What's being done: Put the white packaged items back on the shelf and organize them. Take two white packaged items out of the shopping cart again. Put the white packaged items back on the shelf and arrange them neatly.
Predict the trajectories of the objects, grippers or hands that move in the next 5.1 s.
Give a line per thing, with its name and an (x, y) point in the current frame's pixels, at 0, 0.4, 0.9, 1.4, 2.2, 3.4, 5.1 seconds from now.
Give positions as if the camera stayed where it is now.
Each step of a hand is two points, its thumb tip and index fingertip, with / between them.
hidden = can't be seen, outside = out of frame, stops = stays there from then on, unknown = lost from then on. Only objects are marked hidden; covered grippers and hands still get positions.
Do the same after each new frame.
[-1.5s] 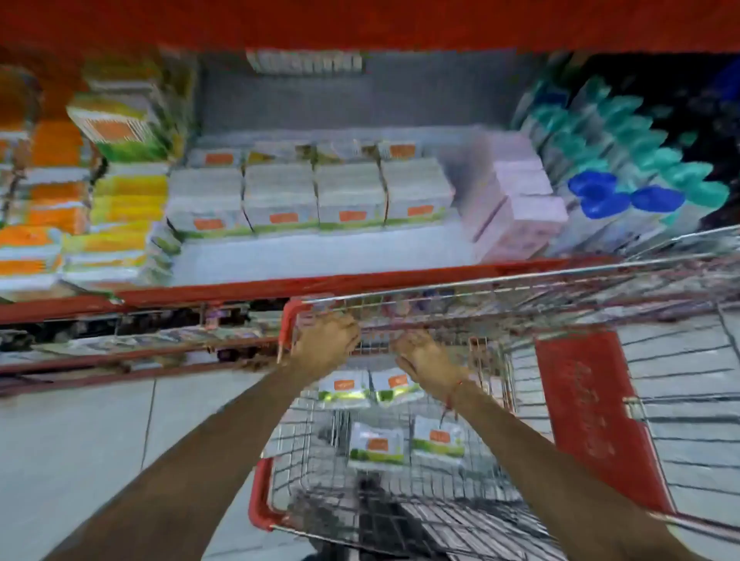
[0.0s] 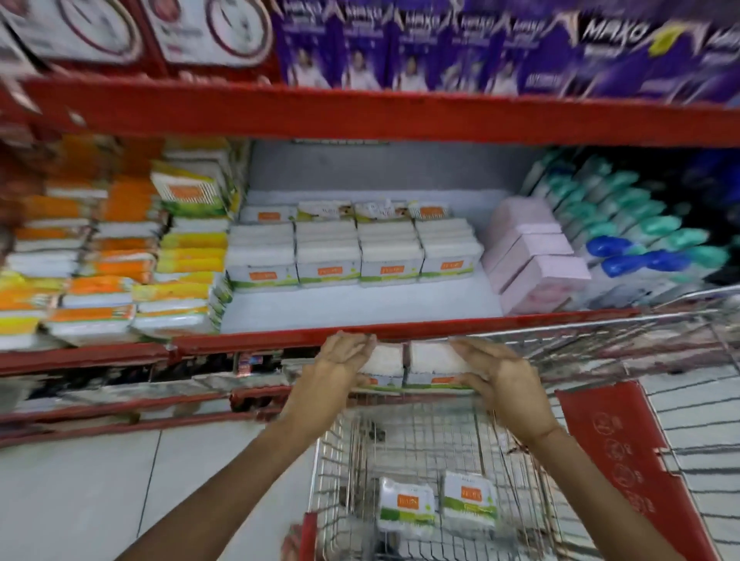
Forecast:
white pack with orange and green label: (379, 367) (300, 306) (270, 307) (248, 307) (248, 307) (248, 307) (257, 287)
white pack with orange and green label: (438, 364) (367, 304) (322, 304) (323, 303) (323, 303) (323, 303) (323, 282)
white pack with orange and green label: (407, 505) (407, 505) (407, 505) (407, 505) (418, 503) (442, 290) (408, 298)
white pack with orange and green label: (469, 499) (469, 499) (469, 499) (469, 499) (464, 497) (498, 277) (466, 293)
left hand: (359, 386)/(369, 342) (297, 315)/(299, 283) (240, 339)/(255, 292) (359, 347)/(358, 330) (409, 518)/(406, 476) (415, 300)/(426, 261) (253, 280)/(255, 293)
right hand: (457, 380)/(452, 342) (384, 318)/(382, 279) (336, 312)/(332, 276) (399, 351)/(395, 335) (470, 513)/(473, 466) (505, 298)/(502, 257) (338, 287)/(341, 289)

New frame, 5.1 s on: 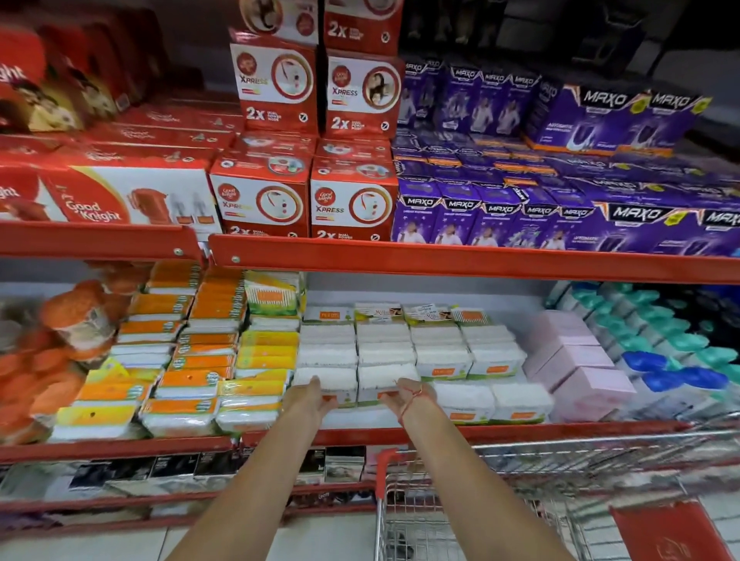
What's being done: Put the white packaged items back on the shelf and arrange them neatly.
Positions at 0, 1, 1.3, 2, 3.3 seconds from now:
white pack with orange and green label: (464, 403) (459, 399) (456, 383) (464, 376) (464, 376)
white pack with orange and green label: (520, 401) (524, 396) (514, 379) (515, 371) (515, 371)
left hand: (319, 378)/(317, 389) (451, 392)/(440, 398) (446, 376)/(431, 387) (361, 373)/(330, 327) (468, 385)/(427, 348)
right hand: (398, 389)/(397, 389) (528, 395)/(520, 401) (517, 376)/(508, 382) (396, 378)/(412, 323) (472, 390)/(481, 340)

